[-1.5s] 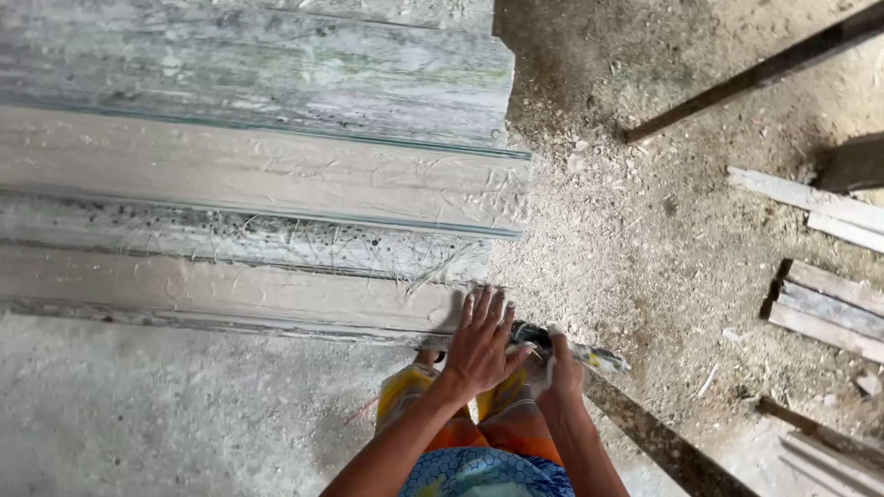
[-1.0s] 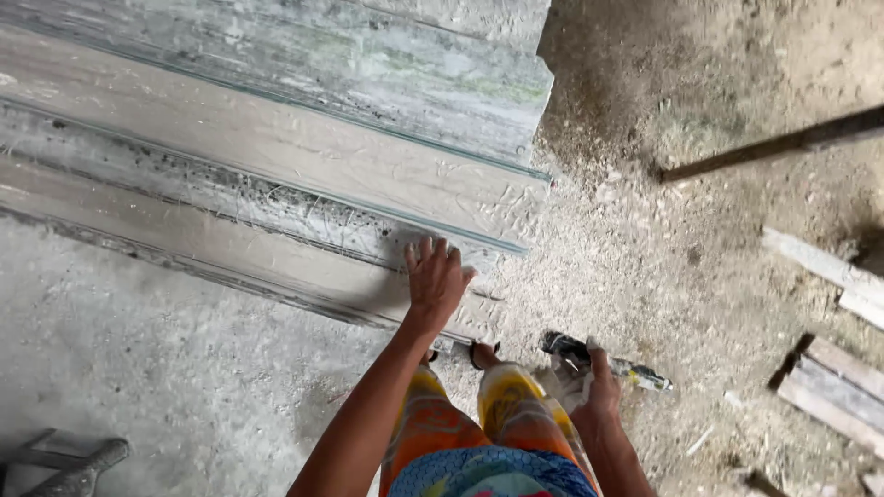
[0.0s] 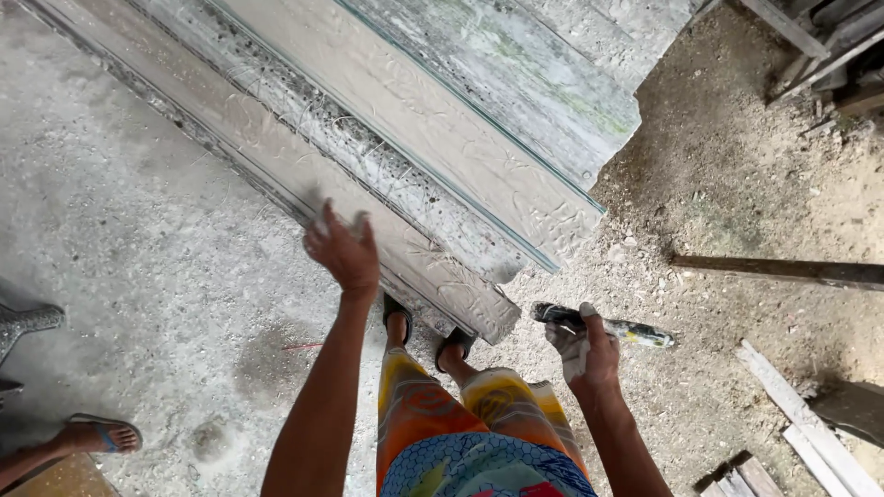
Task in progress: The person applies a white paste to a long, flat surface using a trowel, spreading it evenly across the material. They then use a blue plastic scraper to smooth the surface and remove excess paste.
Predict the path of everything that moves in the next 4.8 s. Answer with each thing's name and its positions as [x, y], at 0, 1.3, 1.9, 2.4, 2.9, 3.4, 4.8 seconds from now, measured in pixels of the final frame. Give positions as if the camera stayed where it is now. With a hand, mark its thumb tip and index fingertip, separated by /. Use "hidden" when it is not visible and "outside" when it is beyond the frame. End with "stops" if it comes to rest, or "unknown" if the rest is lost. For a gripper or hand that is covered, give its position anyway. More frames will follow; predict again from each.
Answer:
plaster-covered putty knife with black and yellow handle: [602, 326] [566, 258] [494, 220] [524, 193] [451, 189] [448, 158] [223, 16]
left hand: [380, 217]/[350, 202] [490, 311]/[474, 278] [501, 337]/[497, 307] [474, 291]/[454, 246] [436, 289]/[410, 253] [425, 263]/[408, 223] [272, 166]/[273, 128]
right hand: [585, 309]/[568, 314] [534, 257]/[535, 255] [477, 242]/[487, 252] [483, 200]/[480, 201] [437, 216]/[444, 222] [416, 173]/[419, 171] [200, 41]/[211, 48]

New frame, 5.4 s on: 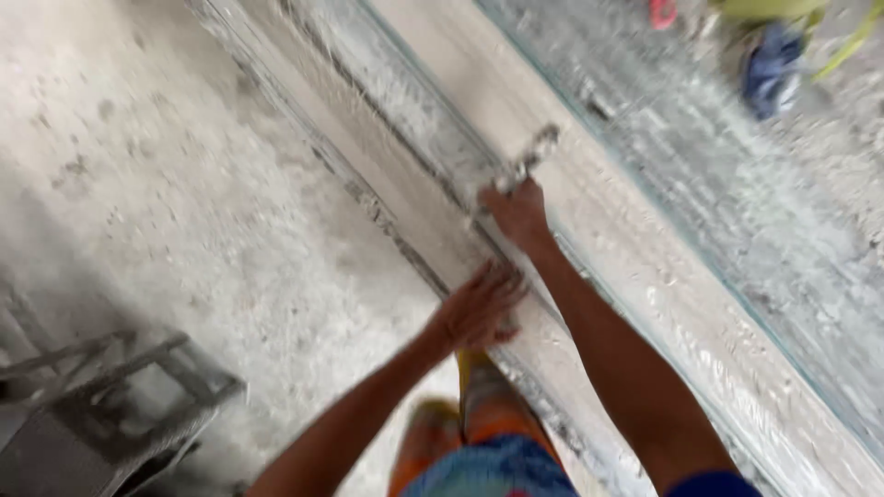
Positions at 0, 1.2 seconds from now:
plaster-covered putty knife with black and yellow handle: [517, 171] outside
left hand: [518, 326]/[524, 275] outside
right hand: [478, 187]/[488, 189] outside

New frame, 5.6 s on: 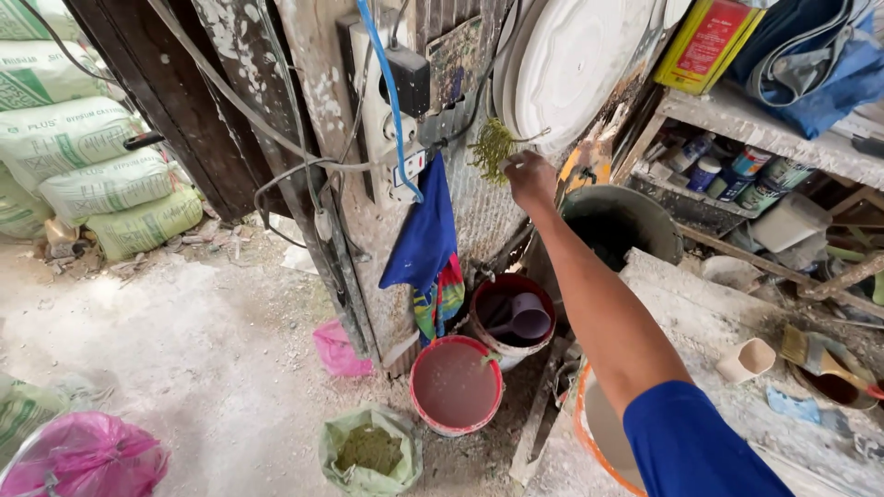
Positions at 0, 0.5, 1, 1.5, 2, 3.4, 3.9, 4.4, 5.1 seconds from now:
right hand: [503, 161]/[510, 149] [535, 142]/[532, 142] [565, 246]/[566, 235] outside outside outside outside outside outside

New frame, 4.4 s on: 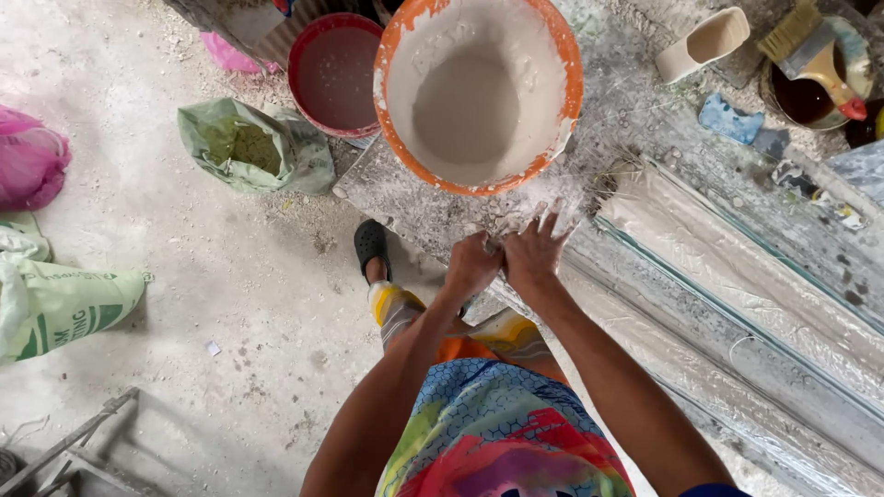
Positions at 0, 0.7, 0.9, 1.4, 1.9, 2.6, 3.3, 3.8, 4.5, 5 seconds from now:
left hand: [499, 243]/[488, 244] [493, 242]/[486, 227] [501, 244]/[499, 222] [536, 272]/[507, 244] [520, 264]/[497, 235] [520, 266]/[496, 225] [509, 250]/[499, 226] [665, 184]/[660, 155] [616, 236]/[608, 232] [609, 196]/[601, 180]
right hand: [510, 249]/[511, 236] [513, 261]/[512, 246] [544, 278]/[550, 267] [549, 288]/[579, 284] [497, 311]/[529, 273] [572, 346]/[617, 330] [562, 325]/[607, 304] [683, 254]/[693, 244] [612, 237]/[612, 230] [622, 182]/[629, 141]

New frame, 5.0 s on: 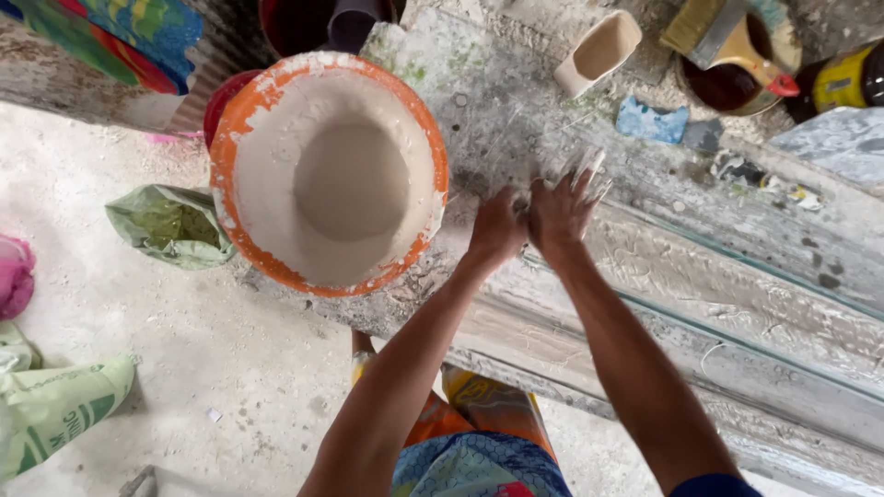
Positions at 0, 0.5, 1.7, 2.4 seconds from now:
left hand: [523, 209]/[513, 192] [552, 212]/[538, 204] [543, 191]/[519, 188] [530, 195]/[504, 199]
right hand: [534, 189]/[528, 144] [554, 211]/[564, 206] [570, 225]/[589, 226] [515, 253]/[535, 214]

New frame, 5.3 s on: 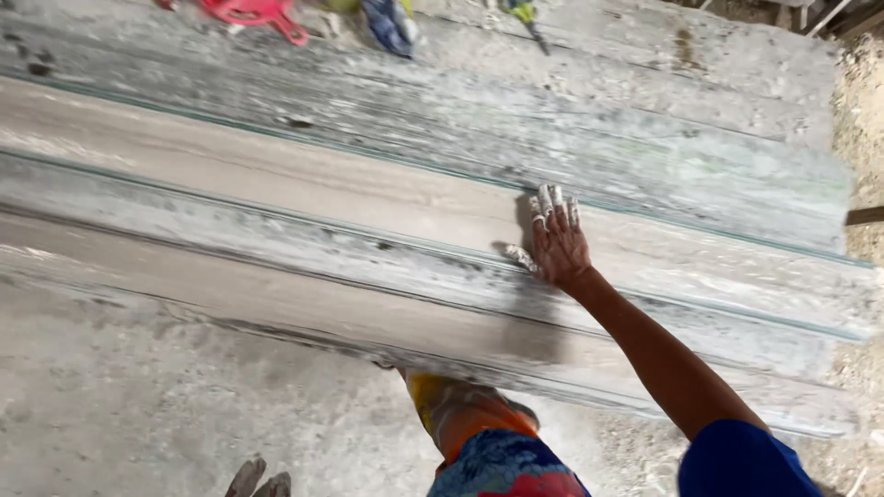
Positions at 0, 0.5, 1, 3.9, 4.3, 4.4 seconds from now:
right hand: [504, 250]/[533, 197] [710, 279]/[739, 227] [795, 272]/[795, 236] outside outside [34, 185]/[10, 151]

